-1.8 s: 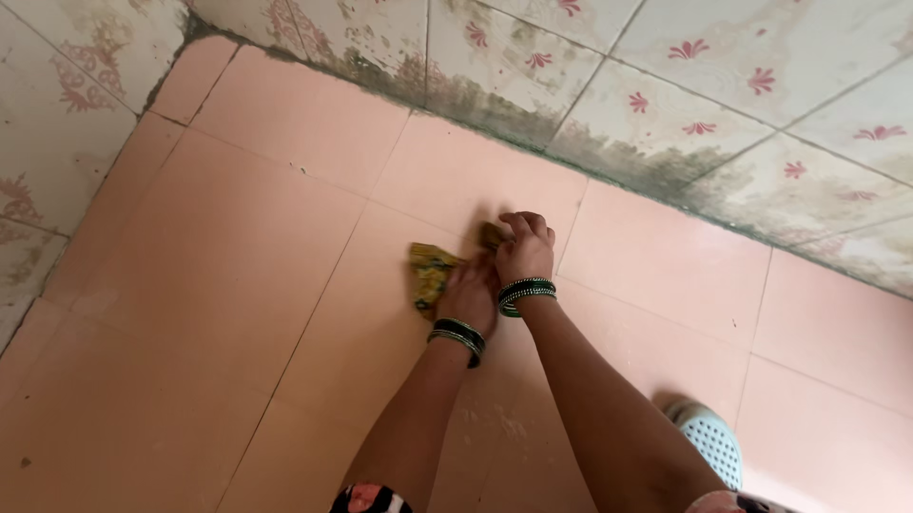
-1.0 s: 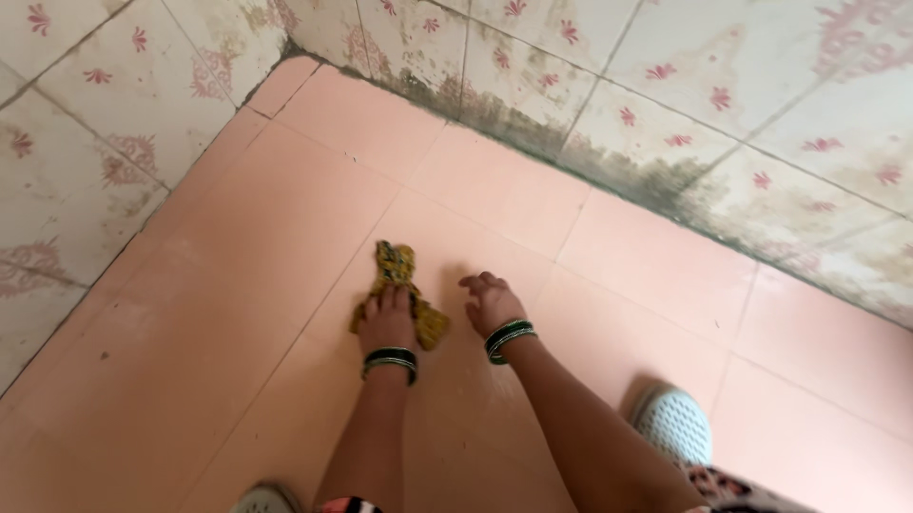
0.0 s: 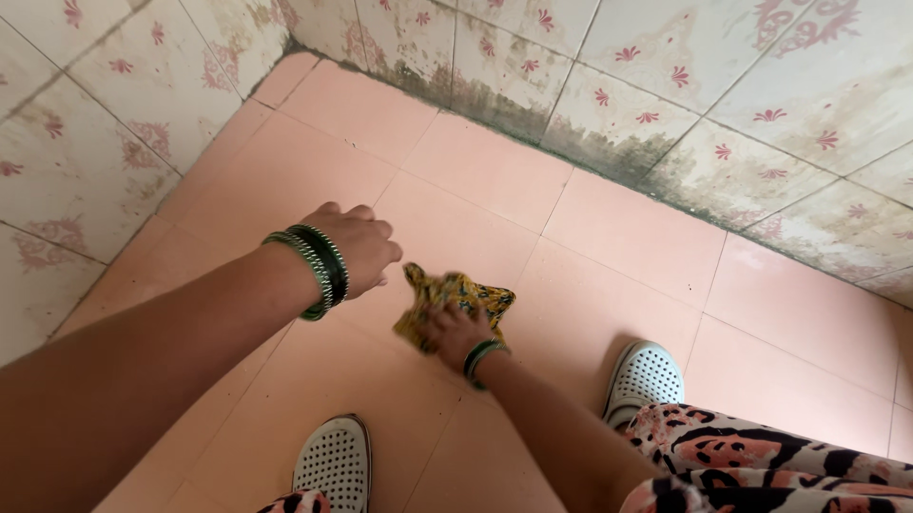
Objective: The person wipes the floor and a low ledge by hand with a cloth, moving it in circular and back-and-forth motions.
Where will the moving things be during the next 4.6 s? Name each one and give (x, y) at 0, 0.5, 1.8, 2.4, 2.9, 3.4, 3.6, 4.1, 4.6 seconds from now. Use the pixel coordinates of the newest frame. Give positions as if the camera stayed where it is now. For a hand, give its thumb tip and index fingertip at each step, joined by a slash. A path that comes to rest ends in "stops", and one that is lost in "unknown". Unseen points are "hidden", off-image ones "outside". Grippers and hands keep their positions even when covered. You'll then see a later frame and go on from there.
yellow floral cloth: (452, 304) (388, 311) (498, 361) (510, 373) (660, 352) (705, 337) (777, 353) (594, 275) (564, 357)
left hand: (375, 285)/(382, 264) (393, 245)/(397, 236) (540, 243)/(555, 227) (607, 323)/(618, 312) (654, 314)/(663, 311) (561, 293)/(565, 272) (522, 319)/(531, 275) (523, 325)/(510, 299) (516, 328)/(514, 283)
right hand: (438, 347)/(419, 319) (390, 354)/(352, 350) (501, 406)/(491, 371) (490, 413)/(482, 385) (628, 354)/(634, 332) (689, 364)/(699, 341) (733, 358)/(756, 348) (593, 314)/(588, 288) (562, 397)/(547, 367)

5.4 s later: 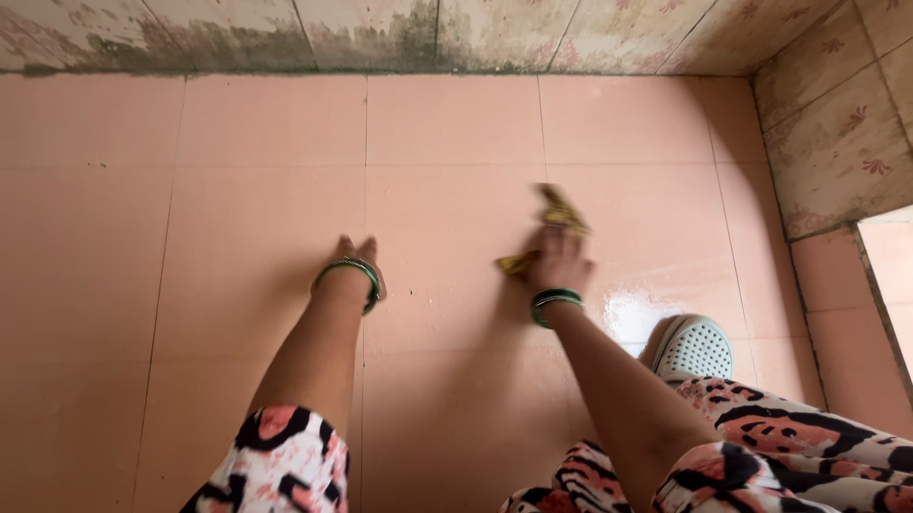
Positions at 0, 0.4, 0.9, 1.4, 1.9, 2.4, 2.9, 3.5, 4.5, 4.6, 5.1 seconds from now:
yellow floral cloth: (553, 225) (393, 333) (417, 267) (510, 183) (292, 322) (332, 234) (381, 139) (420, 224) (574, 255) (580, 260) (750, 346)
left hand: (365, 291)/(366, 249) (363, 291)/(385, 288) (376, 269)/(403, 256) (312, 262)/(353, 249) (290, 252)/(315, 236) (249, 274)/(270, 252) (241, 280)/(270, 254) (301, 271)/(334, 254) (496, 296)/(488, 231) (496, 292)/(488, 227) (564, 311)/(581, 219)
right hand: (542, 257)/(549, 224) (418, 364)/(400, 349) (421, 317)/(408, 300) (500, 222)/(517, 192) (318, 349)/(301, 321) (326, 286)/(324, 267) (377, 169)/(390, 134) (455, 270)/(434, 243) (532, 269)/(549, 256) (521, 286)/(546, 250) (695, 305)/(754, 327)

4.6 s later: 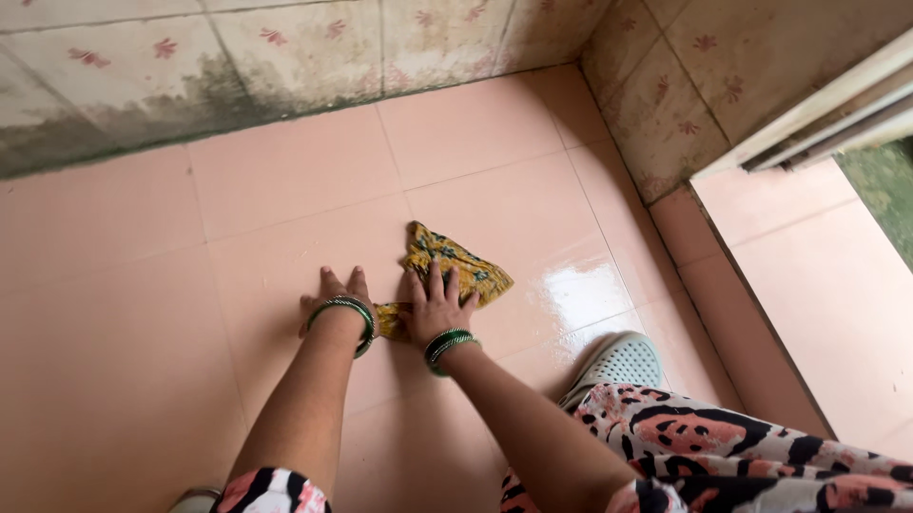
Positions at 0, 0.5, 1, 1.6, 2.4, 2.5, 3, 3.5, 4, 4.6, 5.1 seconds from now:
yellow floral cloth: (449, 268) (619, 296) (506, 208) (594, 221) (411, 368) (405, 359) (359, 362) (346, 348) (337, 479) (353, 455) (415, 406)
left hand: (375, 328)/(349, 265) (440, 327)/(431, 233) (452, 316)/(437, 222) (454, 314)/(435, 220) (368, 344)/(385, 333) (346, 360)/(373, 343) (300, 332)/(346, 305) (280, 344)/(309, 325) (280, 336)/(312, 322) (262, 352)/(292, 338) (207, 384)/(248, 356)
right hand: (400, 312)/(415, 269) (565, 275)/(618, 278) (470, 239)/(487, 198) (578, 230)/(612, 209) (363, 436)/(373, 370) (373, 419)/(366, 361) (379, 446)/(351, 419) (373, 408)/(346, 398) (381, 503)/(360, 507) (396, 469)/(370, 478) (471, 425)/(443, 437)

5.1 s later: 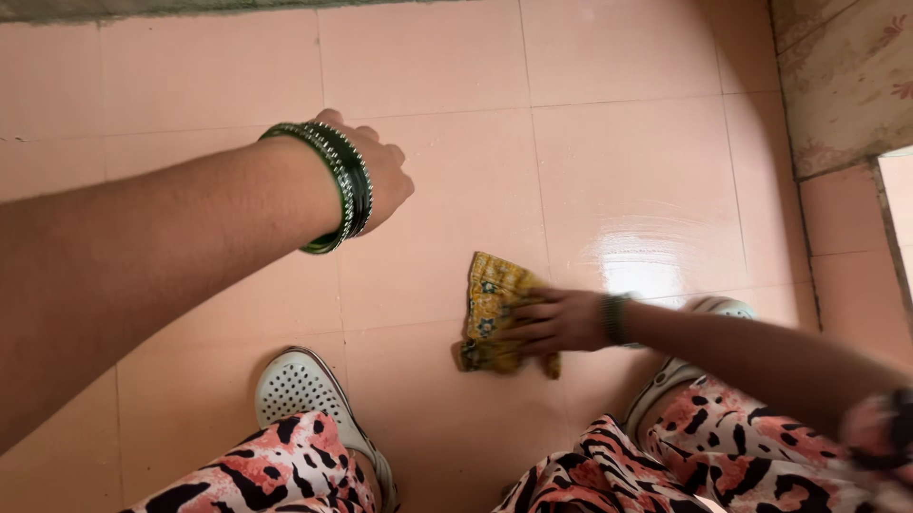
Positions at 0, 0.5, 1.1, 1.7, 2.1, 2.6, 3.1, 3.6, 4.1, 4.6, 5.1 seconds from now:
yellow floral cloth: (499, 313) (516, 177) (521, 170) (414, 237) (470, 166) (422, 206) (453, 180) (490, 152) (432, 178) (420, 168) (457, 133)
left hand: (351, 210)/(386, 199) (355, 212)/(395, 189) (325, 188)/(356, 155) (342, 179)/(369, 146) (329, 176)/(358, 145) (337, 152)/(345, 129) (312, 146)/(326, 139) (303, 146)/(317, 147) (386, 176)/(404, 128) (357, 219)/(352, 198) (331, 170)/(353, 165)
right hand: (550, 348)/(520, 350) (505, 222)/(498, 203) (519, 205)/(506, 179) (452, 228)/(447, 198) (490, 203)/(492, 173) (432, 248)/(428, 230) (456, 251)/(436, 228) (467, 208)/(447, 184) (432, 133)/(425, 132) (481, 185)/(471, 162) (468, 183)/(471, 139)

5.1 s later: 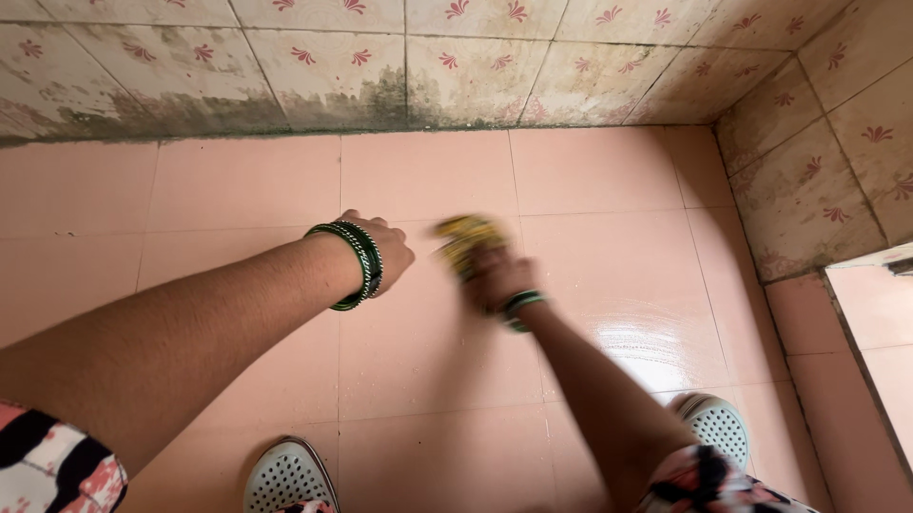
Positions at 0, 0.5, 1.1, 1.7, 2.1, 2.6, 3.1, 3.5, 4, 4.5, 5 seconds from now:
yellow floral cloth: (471, 244) (459, 291) (504, 228) (470, 240) (491, 255) (487, 233) (529, 229) (514, 248) (562, 264) (633, 243) (661, 240)
left hand: (368, 279)/(385, 274) (378, 254)/(393, 253) (415, 259)/(413, 229) (425, 265)/(402, 232) (441, 287)/(404, 237) (445, 291)/(404, 235) (442, 293)/(404, 237) (479, 302)/(444, 238) (489, 314)/(454, 243) stops
right hand: (480, 285)/(483, 248) (440, 323)/(443, 289) (501, 269)/(502, 239) (490, 274)/(478, 251) (511, 255)/(521, 226) (496, 273)/(486, 245) (538, 281)/(543, 249) (543, 295)/(533, 270) (588, 293)/(576, 270) (603, 299)/(597, 266) (653, 284)/(646, 262)

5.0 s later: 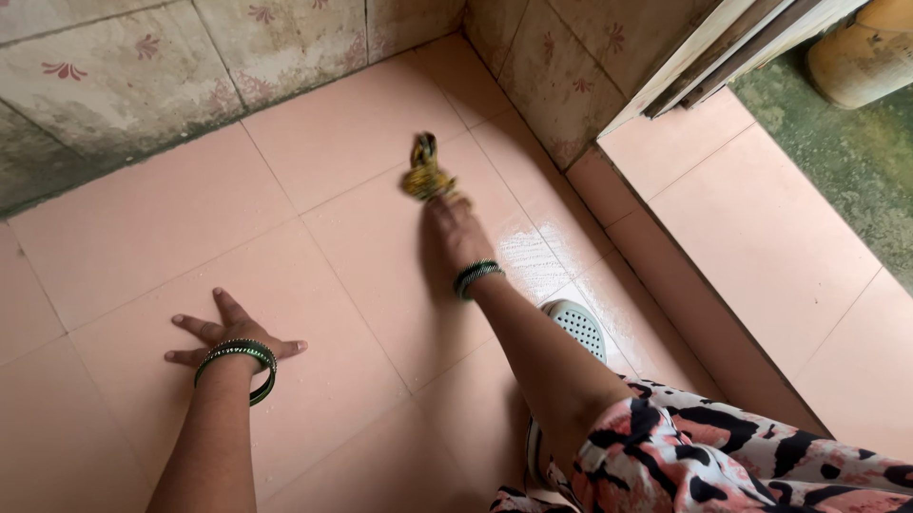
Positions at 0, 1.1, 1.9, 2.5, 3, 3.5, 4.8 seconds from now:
yellow floral cloth: (428, 174) (539, 229) (591, 268) (449, 281) (599, 256) (484, 174) (424, 192)
left hand: (306, 346)/(215, 294) (453, 308)/(404, 249) (479, 306)/(426, 237) (415, 259)/(372, 241) (483, 294)/(414, 227) (484, 300)/(415, 236) (392, 299)/(331, 242)
right hand: (443, 219)/(429, 201) (557, 258)/(560, 228) (596, 289)/(608, 292) (460, 313)/(447, 285) (574, 253)/(585, 262) (473, 217)/(483, 184) (422, 224)/(409, 196)

